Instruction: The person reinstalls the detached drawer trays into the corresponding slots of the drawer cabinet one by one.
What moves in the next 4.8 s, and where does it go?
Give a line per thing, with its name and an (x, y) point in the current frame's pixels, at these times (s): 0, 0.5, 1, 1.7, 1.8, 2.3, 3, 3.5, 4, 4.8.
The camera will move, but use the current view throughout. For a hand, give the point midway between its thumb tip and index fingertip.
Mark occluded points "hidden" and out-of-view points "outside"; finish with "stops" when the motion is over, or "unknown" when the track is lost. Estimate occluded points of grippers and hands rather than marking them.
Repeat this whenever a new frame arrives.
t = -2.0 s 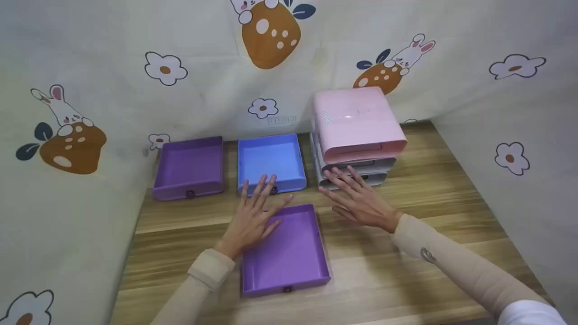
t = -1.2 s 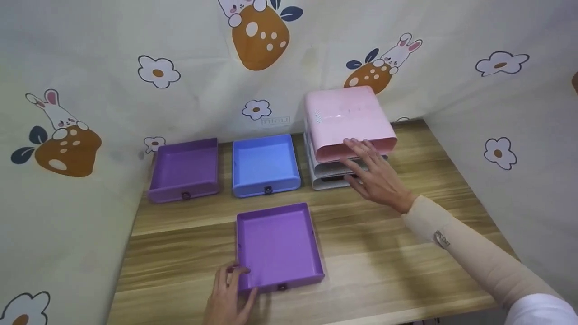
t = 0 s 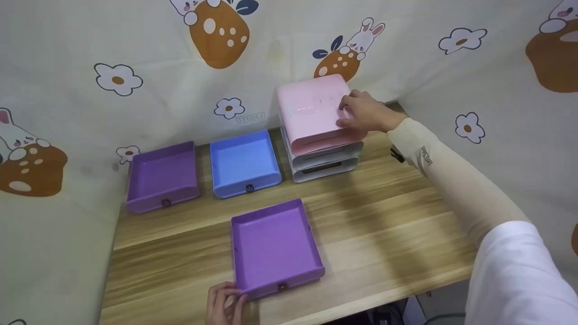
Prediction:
purple drawer tray: (275, 248) (314, 236) (330, 221) (331, 209) (331, 208) (336, 200) (335, 193) (332, 183) (328, 178) (325, 172)
left hand: (240, 297) (271, 274) (286, 253) (292, 237) (293, 237) (303, 233) (310, 224) (306, 205) (297, 188) (290, 172)

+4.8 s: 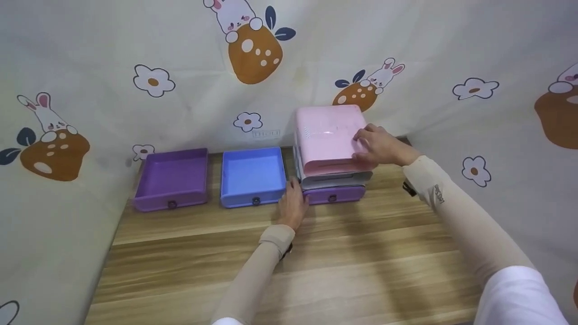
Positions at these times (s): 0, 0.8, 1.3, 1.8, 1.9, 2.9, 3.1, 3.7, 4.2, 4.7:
purple drawer tray: (172, 179) (172, 179) (172, 179) (173, 178) (172, 178) (165, 192) (164, 192) (245, 225) (303, 246) (322, 235)
left hand: (298, 191) (256, 194) (139, 205) (132, 206) (133, 204) (126, 222) (123, 227) (188, 254) (246, 256) (270, 244)

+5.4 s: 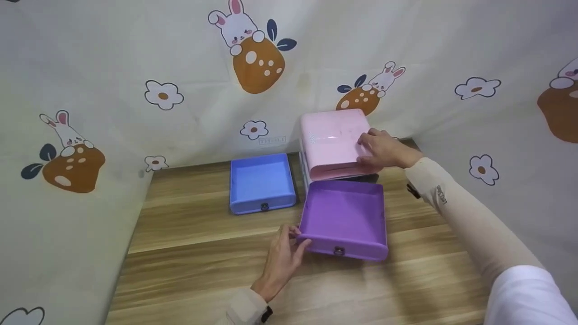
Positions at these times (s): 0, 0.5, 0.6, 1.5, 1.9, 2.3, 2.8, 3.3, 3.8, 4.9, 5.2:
purple drawer tray: (344, 219) (345, 211) (345, 210) (337, 191) stops
left hand: (301, 239) (314, 233) (315, 233) (315, 197) (311, 187) (311, 182) (304, 188) (246, 199) (231, 210) stops

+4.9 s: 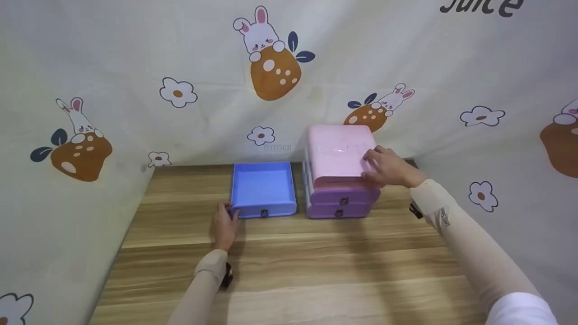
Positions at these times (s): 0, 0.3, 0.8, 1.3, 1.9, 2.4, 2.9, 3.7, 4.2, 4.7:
blue drawer tray: (264, 190) (261, 191) (257, 192) (268, 213) (292, 239) (329, 243) (337, 231) (351, 219) (357, 214) (357, 214)
left hand: (231, 210) (230, 213) (216, 218) (212, 239) (226, 252) (265, 243) (279, 237) (302, 235) (312, 235) (316, 236)

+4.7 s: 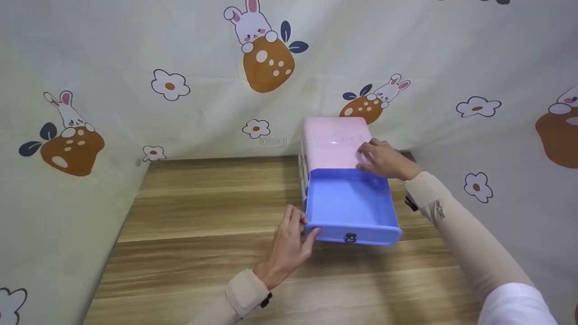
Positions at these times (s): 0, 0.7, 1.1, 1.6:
blue drawer tray: (351, 206) (354, 205) (353, 197) (349, 183)
left hand: (310, 228) (315, 230) (319, 217) (316, 189)

